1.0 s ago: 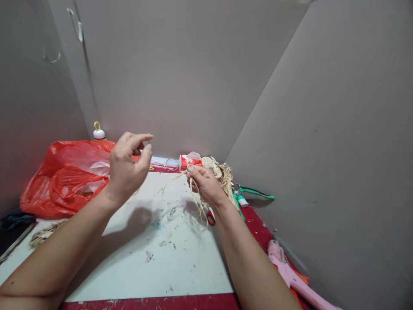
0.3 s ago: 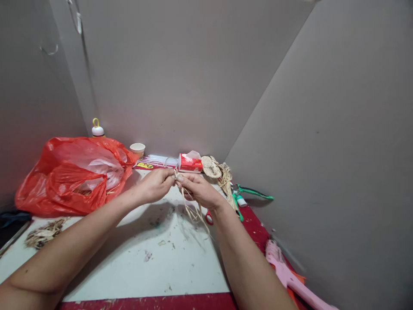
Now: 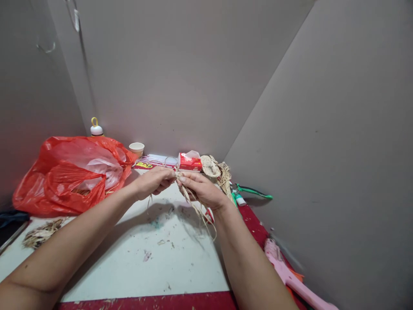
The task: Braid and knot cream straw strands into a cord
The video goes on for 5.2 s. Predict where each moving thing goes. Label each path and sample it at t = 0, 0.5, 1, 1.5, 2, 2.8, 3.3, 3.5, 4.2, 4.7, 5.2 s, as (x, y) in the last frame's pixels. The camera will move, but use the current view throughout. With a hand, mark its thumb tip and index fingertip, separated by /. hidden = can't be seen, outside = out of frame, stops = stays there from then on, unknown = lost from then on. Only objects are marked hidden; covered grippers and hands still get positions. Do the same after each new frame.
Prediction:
cream straw cord with loose strands: (179, 181) (177, 177) (170, 177) (174, 174) (178, 180) (180, 187) (194, 173) (187, 175) (178, 178) (179, 176) (171, 169)
left hand: (175, 176)/(168, 181) (176, 172)/(171, 182) (174, 166)/(169, 178) (175, 166)/(169, 175) (180, 177)/(175, 184) (173, 184)/(176, 184) (173, 167)/(175, 168) (171, 160)/(174, 151) (175, 173)/(174, 182) (180, 172)/(176, 182) (174, 166)/(172, 176)
right hand: (178, 178)/(181, 186) (179, 175)/(178, 184) (168, 179)/(168, 190) (181, 169)/(183, 182) (179, 175)/(182, 186) (178, 165)/(184, 181) (194, 160)/(193, 169) (186, 163)/(186, 173) (177, 174)/(179, 182) (180, 176)/(180, 185) (171, 177)/(170, 184)

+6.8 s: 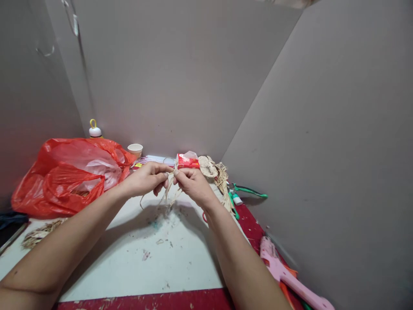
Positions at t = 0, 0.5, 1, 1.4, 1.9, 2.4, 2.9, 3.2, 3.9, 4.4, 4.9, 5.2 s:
cream straw cord with loose strands: (172, 178) (174, 176) (182, 175) (176, 180) (177, 182) (178, 178) (168, 170) (165, 168) (184, 184) (181, 192) (174, 188) (173, 185)
left hand: (173, 177)/(180, 175) (177, 180)/(183, 172) (169, 164)/(174, 158) (171, 175)/(175, 182) (178, 175)/(172, 186) (180, 174)/(174, 183) (174, 166)/(170, 177) (171, 163)/(163, 173) (182, 185)/(179, 193) (183, 187)/(177, 197) (176, 180)/(170, 188) (174, 177)/(170, 185)
right hand: (174, 171)/(175, 184) (172, 169)/(178, 182) (182, 165)/(182, 174) (175, 174)/(177, 184) (176, 181)/(176, 190) (179, 178)/(181, 188) (168, 180)/(166, 185) (184, 175)/(185, 191) (180, 166)/(183, 177) (182, 173)/(190, 188) (196, 162)/(195, 169) (175, 176)/(174, 185)

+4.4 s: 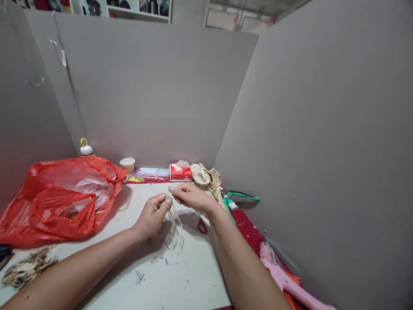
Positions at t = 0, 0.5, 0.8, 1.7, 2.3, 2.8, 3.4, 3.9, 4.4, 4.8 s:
cream straw cord with loose strands: (172, 205) (165, 200) (165, 198) (166, 201) (168, 198) (168, 198) (175, 190) (165, 199) stops
left hand: (173, 199)/(169, 210) (167, 192)/(162, 201) (165, 189)/(162, 198) (167, 195)/(167, 204) (162, 198)/(163, 203) (161, 204)/(166, 193) (159, 187)/(162, 175) (157, 196)/(165, 200) (163, 197)/(158, 202) (163, 193)/(159, 200)
right hand: (171, 185)/(181, 200) (185, 173)/(186, 179) (165, 189)/(166, 197) (167, 193)/(173, 205) (163, 187)/(164, 195) (162, 185)/(167, 193) (172, 180)/(174, 188) (160, 195)/(166, 202) stops

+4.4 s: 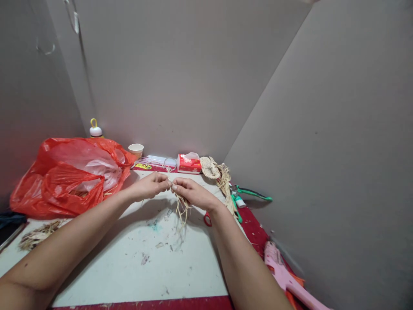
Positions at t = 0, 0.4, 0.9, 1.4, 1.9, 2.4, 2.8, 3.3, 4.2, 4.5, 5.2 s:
cream straw cord with loose strands: (174, 189) (173, 187) (166, 178) (166, 184) (169, 176) (177, 188) (177, 195) (177, 199) (176, 195) (169, 200) (174, 195)
left hand: (173, 185)/(167, 190) (172, 181)/(168, 188) (169, 174)/(164, 180) (171, 177)/(165, 183) (171, 171)/(166, 179) (179, 184)/(171, 193) (177, 190)/(171, 201) (180, 193)/(171, 202) (177, 191)/(173, 199) stops
right hand: (170, 186)/(174, 193) (171, 185)/(175, 192) (168, 183)/(166, 191) (168, 191)/(166, 191) (182, 168)/(185, 182) (176, 173)/(181, 184) (174, 179)/(176, 187) (176, 182)/(179, 189) (177, 177)/(178, 185) (177, 178)/(178, 185) (173, 183)/(176, 190)

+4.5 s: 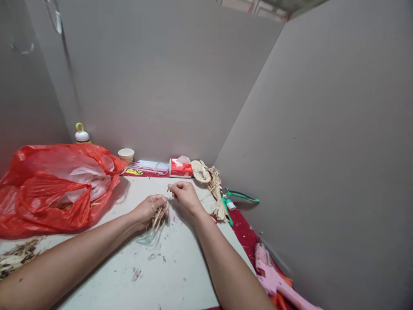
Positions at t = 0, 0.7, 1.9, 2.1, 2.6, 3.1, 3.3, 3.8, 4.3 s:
cream straw cord with loose strands: (161, 208) (166, 203) (166, 205) (164, 200) (162, 200) (160, 204) (159, 207) stops
left hand: (169, 199)/(165, 207) (170, 197)/(166, 207) (169, 199)/(166, 211) (166, 194)/(162, 205) (166, 194)/(162, 199) (164, 195)/(161, 205) (164, 196)/(161, 204) (163, 202)/(162, 208) (164, 202)/(163, 208)
right hand: (168, 185)/(170, 192) (164, 190)/(168, 197) (164, 191)/(167, 197) (164, 186)/(168, 195) (164, 185)/(168, 195) (173, 177)/(170, 188) (177, 165)/(174, 172) (160, 176)/(160, 177) (160, 176)/(158, 177)

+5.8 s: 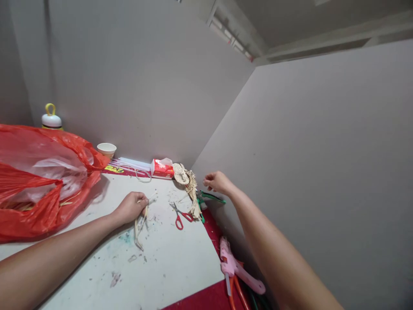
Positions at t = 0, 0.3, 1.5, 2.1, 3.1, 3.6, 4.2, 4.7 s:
red-handled scissors: (180, 214) (180, 214) (180, 214) (180, 214) (180, 214) (180, 214) (179, 216) (183, 225)
right hand: (204, 183)/(204, 185) (203, 191)/(202, 194) (177, 210)/(182, 212) (161, 196)/(161, 199) (167, 200)/(166, 197) (183, 192)/(185, 196) (184, 219)/(189, 222) (189, 231)/(190, 230)

